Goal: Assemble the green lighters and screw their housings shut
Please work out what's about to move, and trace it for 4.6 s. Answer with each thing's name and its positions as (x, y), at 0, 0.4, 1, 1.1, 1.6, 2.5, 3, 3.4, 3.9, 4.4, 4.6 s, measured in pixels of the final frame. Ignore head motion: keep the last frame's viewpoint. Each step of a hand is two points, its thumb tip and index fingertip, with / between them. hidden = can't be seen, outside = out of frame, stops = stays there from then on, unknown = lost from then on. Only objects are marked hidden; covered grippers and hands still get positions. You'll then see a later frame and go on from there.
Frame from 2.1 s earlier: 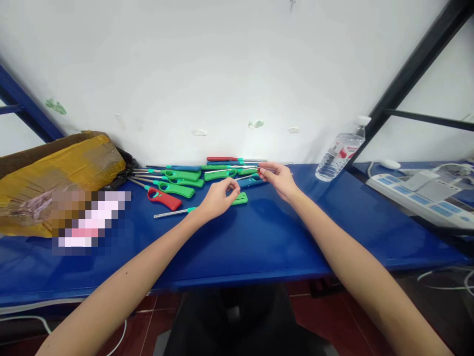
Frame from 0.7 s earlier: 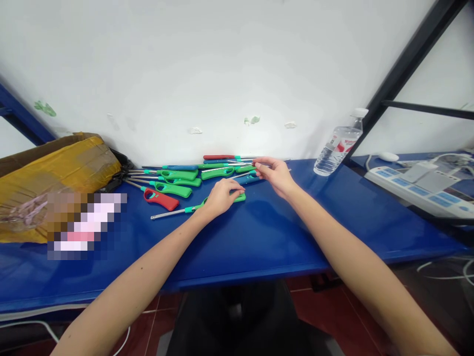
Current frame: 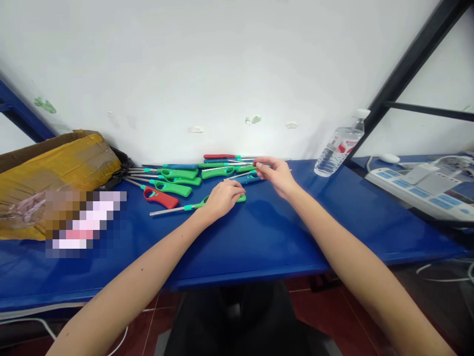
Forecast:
left hand: (242, 193)/(246, 196) (244, 199)/(247, 192) (240, 202)/(246, 195) (240, 203)/(246, 197) (240, 203)/(246, 198) (217, 206)/(220, 196) (218, 207)/(222, 195) stops
right hand: (253, 165)/(254, 162) (256, 164)/(257, 160) (256, 165)/(257, 161) (256, 165)/(257, 161) (256, 167)/(257, 162) (258, 161)/(258, 161) (253, 161)/(249, 162) (247, 166)/(245, 167) (243, 167)/(243, 170) (246, 153)/(245, 167) (252, 155)/(248, 161)

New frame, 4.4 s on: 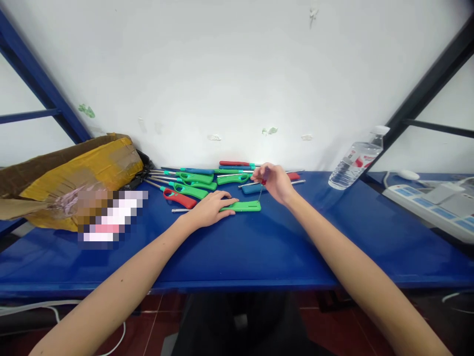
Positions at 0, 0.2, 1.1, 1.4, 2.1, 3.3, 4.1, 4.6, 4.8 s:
right hand: (267, 162)/(263, 175) (272, 164)/(266, 170) (265, 168)/(261, 173) (259, 173)/(263, 175) (260, 172)/(263, 176) (269, 163)/(260, 172) (270, 162)/(262, 173) (261, 168)/(265, 171) (266, 162)/(261, 170)

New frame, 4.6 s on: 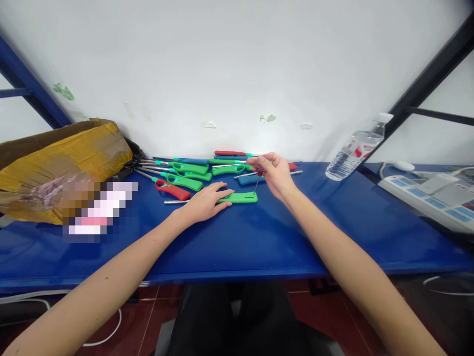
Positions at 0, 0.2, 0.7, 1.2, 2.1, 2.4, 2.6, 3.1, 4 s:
right hand: (258, 157)/(262, 160) (263, 150)/(258, 160) (257, 160)/(258, 162) (275, 150)/(264, 160) (270, 152)/(261, 162) (270, 154)/(262, 163) (265, 157)/(260, 163) (258, 162)/(257, 166) (258, 162)/(254, 162)

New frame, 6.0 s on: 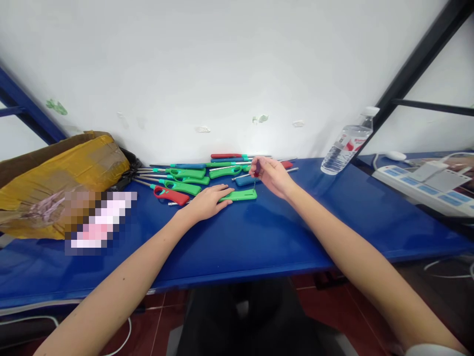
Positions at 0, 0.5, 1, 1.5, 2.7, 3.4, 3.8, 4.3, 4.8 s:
green long-neck lighter: (226, 198) (226, 197) (226, 197) (226, 197) (227, 197) (226, 197) (233, 197) (242, 197) (235, 177)
small red-handled screwdriver: (256, 173) (255, 173) (255, 174) (258, 174) (259, 174) (252, 179) (254, 187) (250, 190) (244, 193)
left hand: (232, 201)/(235, 190) (232, 201)/(234, 190) (232, 201)/(235, 190) (232, 201)/(235, 191) (232, 201)/(235, 190) (224, 203)/(226, 192) (230, 203)/(233, 193) (236, 204)/(244, 188) (205, 169)/(205, 168)
right hand: (260, 159)/(253, 164) (255, 164)/(256, 167) (255, 164)/(251, 164) (265, 153)/(261, 164) (262, 154)/(266, 159) (256, 163)/(260, 168) (260, 181)/(264, 186) (245, 188)/(242, 188) (246, 190)/(242, 170)

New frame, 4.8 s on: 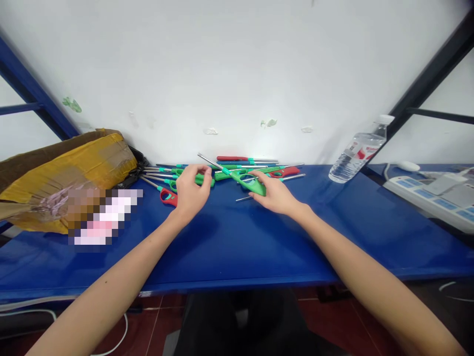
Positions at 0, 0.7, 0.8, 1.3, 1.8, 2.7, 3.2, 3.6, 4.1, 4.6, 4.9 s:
green long-neck lighter: (241, 181) (234, 188) (234, 189) (235, 190) (232, 183) (245, 200) (239, 193) stops
left hand: (211, 171)/(211, 170) (226, 179)/(225, 182) (227, 180)/(225, 184) (229, 183)/(228, 185) (225, 174)/(228, 178) (234, 187)/(236, 188) (226, 182)/(230, 181) (229, 180)/(233, 182) (228, 180)/(232, 183) (230, 181)/(236, 189) (235, 185)/(238, 194)
right hand: (251, 195)/(248, 174) (243, 202)/(238, 185) (243, 203)/(238, 185) (244, 203)/(238, 184) (239, 197)/(231, 189) (247, 194)/(237, 213) (247, 192)/(242, 197) (244, 190)/(241, 200) (241, 192)/(241, 203) (241, 193)/(244, 203) (241, 193)/(245, 203)

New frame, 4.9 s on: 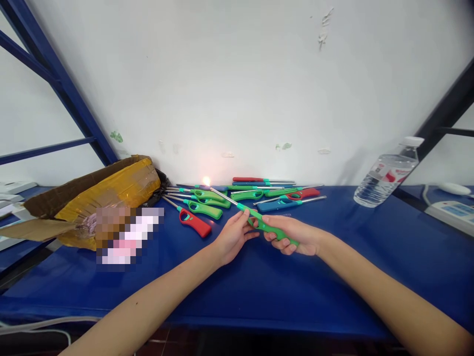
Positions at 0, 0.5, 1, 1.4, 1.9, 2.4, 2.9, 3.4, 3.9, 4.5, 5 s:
green long-neck lighter: (258, 221) (258, 219) (264, 202) (248, 207) (202, 202) (197, 205) stops
small red-handled screwdriver: hidden hidden (271, 221) (271, 221) (271, 220) (271, 220) (272, 219) (268, 218) (289, 215) stops
left hand: (254, 209)/(256, 217) (252, 208)/(256, 214) (257, 220)/(257, 220) (249, 216)/(253, 201) (205, 209)/(215, 199) (200, 212)/(212, 203) (251, 237)/(251, 224) (246, 229)/(245, 218) stops
right hand: (259, 216)/(264, 227) (258, 218)/(259, 225) (279, 195)/(274, 199) (264, 207)/(257, 204) (261, 216)/(254, 215) (259, 218)/(252, 217) (281, 209)/(275, 208) (274, 218)/(268, 221) (296, 213)/(291, 216) (285, 208)/(284, 205) (288, 199)/(283, 196)

